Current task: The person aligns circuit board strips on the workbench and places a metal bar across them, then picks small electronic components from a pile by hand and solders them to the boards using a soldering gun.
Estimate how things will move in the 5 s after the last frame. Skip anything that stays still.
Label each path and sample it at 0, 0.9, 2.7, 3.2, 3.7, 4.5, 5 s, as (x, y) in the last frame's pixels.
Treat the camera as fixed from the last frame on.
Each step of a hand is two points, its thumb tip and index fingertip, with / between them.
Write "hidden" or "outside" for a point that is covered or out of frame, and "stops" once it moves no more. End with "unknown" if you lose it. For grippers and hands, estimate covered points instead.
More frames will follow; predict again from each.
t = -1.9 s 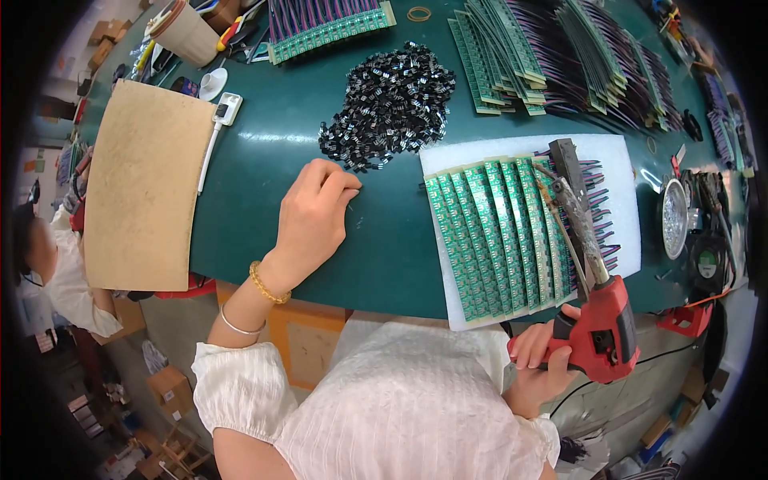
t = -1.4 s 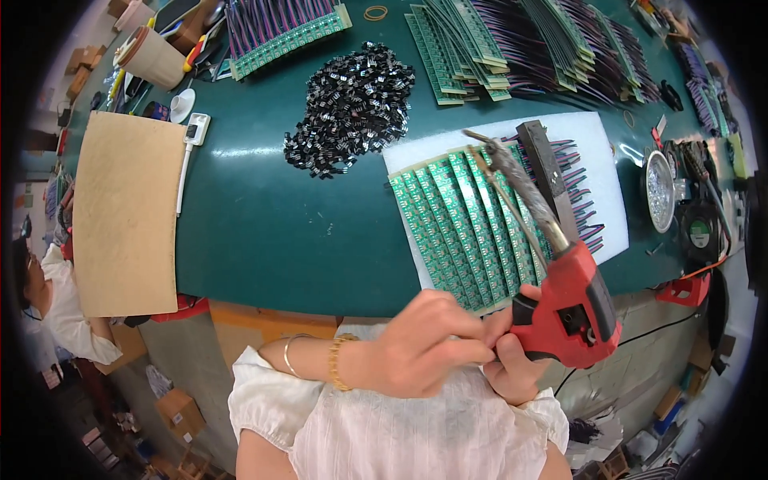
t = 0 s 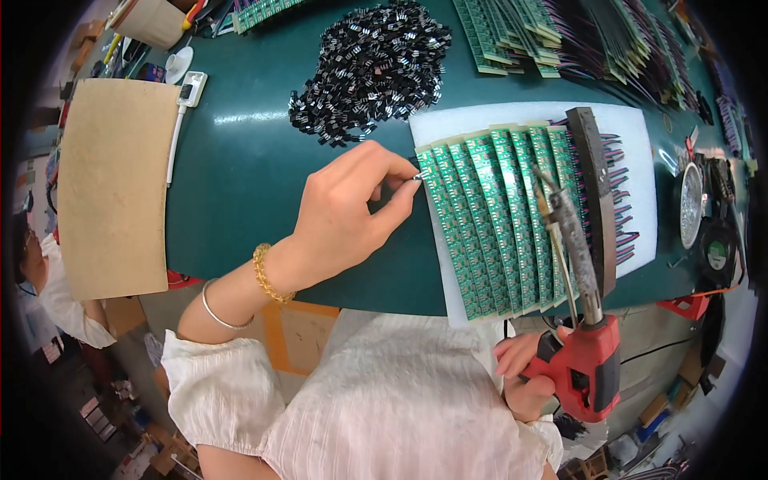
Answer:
red soldering gun: (594, 330) (565, 312) (558, 319) (567, 316) (562, 308) (560, 307) (554, 308)
right hand: (540, 397)/(565, 314) (546, 397)/(529, 323) (535, 411)/(523, 330) (547, 399)/(532, 322) (537, 404)/(524, 325) (537, 400)/(527, 315) (541, 392)/(524, 309)

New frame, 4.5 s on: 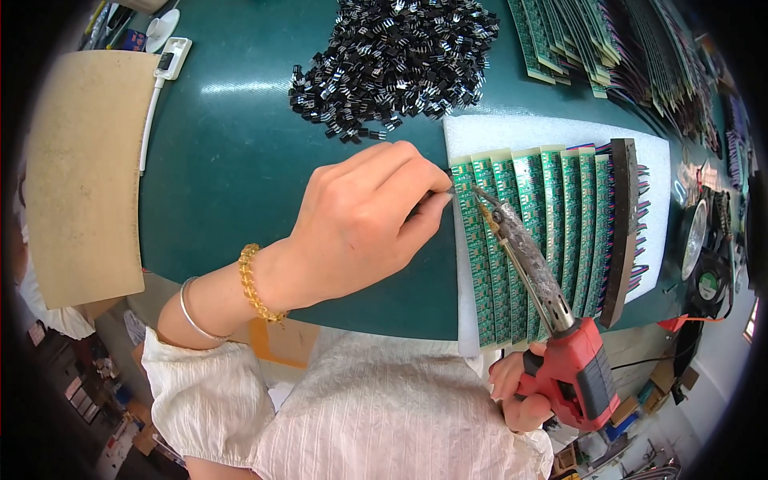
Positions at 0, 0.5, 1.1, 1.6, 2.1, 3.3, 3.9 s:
red soldering gun: (570, 337) (562, 336) (567, 343) (580, 337) (587, 345) (598, 307) (595, 369)
left hand: (429, 193)/(433, 185) (429, 192)/(434, 183) (429, 193)/(436, 184) (427, 199)/(423, 194) (379, 133)/(378, 136) (458, 386)/(486, 380) (436, 211)/(437, 209)
right hand: (539, 426)/(535, 339) (543, 418)/(531, 331) (571, 405)/(552, 326) (543, 420)/(526, 341) (559, 409)/(558, 336) (493, 374)/(546, 318) (518, 406)/(545, 349)

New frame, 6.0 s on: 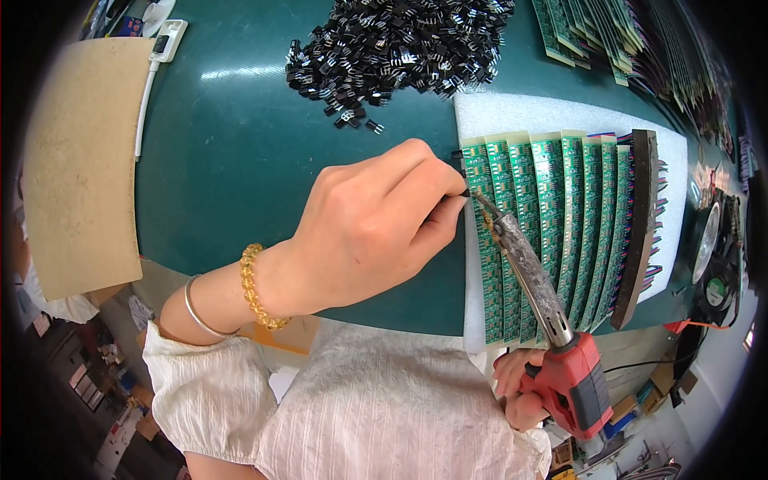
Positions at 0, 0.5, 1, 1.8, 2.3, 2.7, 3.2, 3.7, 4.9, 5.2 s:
red soldering gun: (569, 352) (570, 355) (577, 348) (565, 337) (588, 340) (589, 346) (594, 341) (592, 347) (603, 323) (597, 312)
left hand: (441, 194)/(451, 186) (443, 194)/(451, 187) (444, 195)/(442, 194) (444, 194)/(446, 189) (356, 151)/(349, 141) (360, 129)/(365, 121) (343, 144)/(351, 132) (356, 155)/(348, 147) (482, 396)/(512, 384) (472, 395)/(505, 383)
right hand: (526, 408)/(515, 353) (522, 415)/(526, 346) (521, 423)/(531, 340) (517, 409)/(524, 327) (541, 406)/(552, 329) (546, 411)/(554, 335) (550, 408)/(556, 329) (545, 412)/(553, 338) (512, 375)/(559, 323) (505, 369)/(552, 316)

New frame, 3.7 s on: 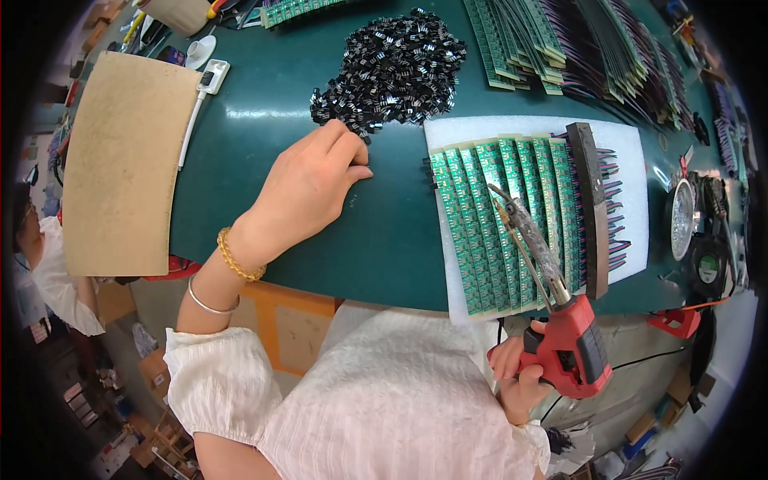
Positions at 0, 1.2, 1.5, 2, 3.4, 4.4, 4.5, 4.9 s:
red soldering gun: (569, 314) (574, 291) (567, 282) (562, 297) (555, 334) (556, 335) (560, 336) (559, 325)
left hand: (359, 171)/(353, 164) (468, 358)/(490, 337) (460, 361)/(486, 341) (444, 331)/(466, 310) unknown
right hand: (534, 377)/(534, 315) (497, 346)/(536, 299) (490, 342)/(528, 294) (492, 340)/(530, 303) (511, 395)/(510, 338) (515, 395)/(515, 347) (501, 390)/(502, 364) (517, 389)/(515, 344)

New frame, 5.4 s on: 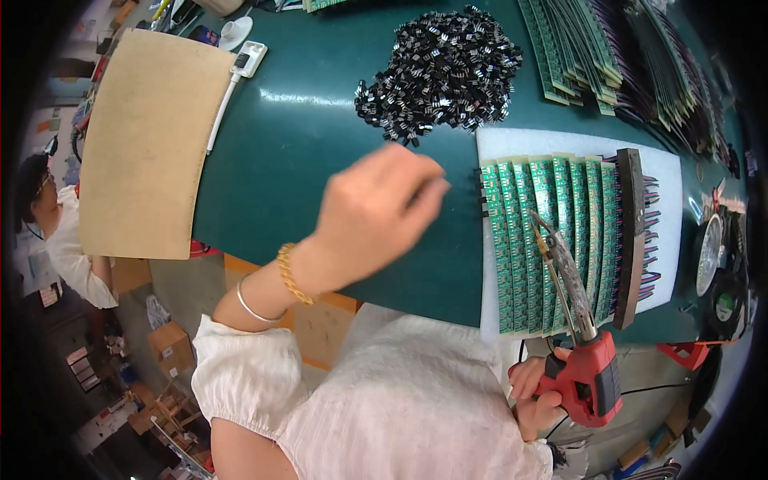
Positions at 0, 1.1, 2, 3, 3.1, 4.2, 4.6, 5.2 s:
red soldering gun: (590, 348) (605, 305) (640, 328) (599, 378) (586, 378) (577, 368) (577, 359) (592, 353)
small black three-pin component: hidden hidden (532, 367) (485, 227) stops
left hand: (435, 186)/(432, 179) (496, 381)/(523, 368) (497, 376)/(522, 358) (468, 229)/(474, 222) (466, 231)/(475, 223) unknown
right hand: (558, 404)/(564, 341) (528, 378)/(555, 318) (539, 373)/(557, 338) (554, 389)/(526, 404) (535, 399)/(523, 406) (522, 410)/(524, 401) (536, 416)/(545, 353) (559, 409)/(564, 346)

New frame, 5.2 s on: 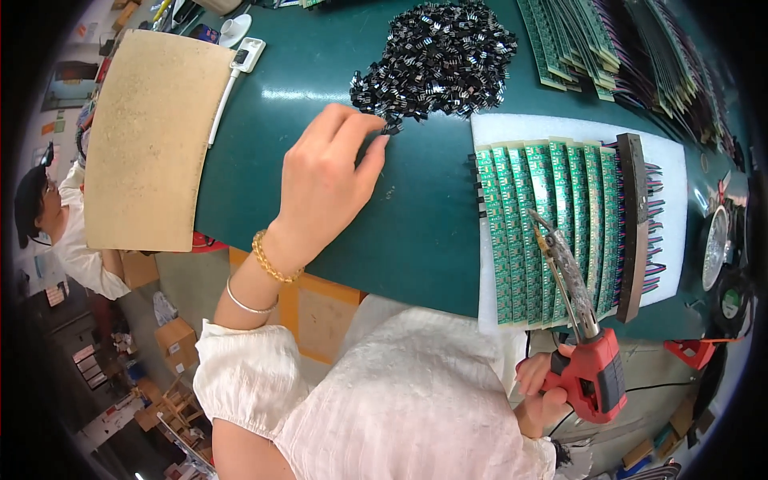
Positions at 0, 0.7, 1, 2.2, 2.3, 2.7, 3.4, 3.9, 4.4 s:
red soldering gun: (594, 347) (602, 322) (615, 314) (578, 360) (578, 359) (571, 372) (576, 372) (575, 374) (712, 369)
small black three-pin component: (389, 130) hidden hidden (484, 228) (485, 228) (485, 228) (485, 229) (483, 228) (467, 223)
left hand: (379, 139)/(376, 132) (488, 353)/(498, 345) (485, 360)/(500, 345) (466, 228)/(475, 221) (466, 228)/(475, 221) (466, 227)/(475, 222) (468, 228)/(475, 224) (467, 229)/(475, 225) (454, 223)/(459, 218)
right hand: (559, 405)/(566, 339) (524, 359)/(569, 324) (524, 354)/(565, 323) (539, 416)/(538, 364) (537, 418)/(540, 360) (515, 416)/(521, 399) (522, 409)/(526, 402) (518, 407)/(521, 401) (679, 387)/(690, 365)

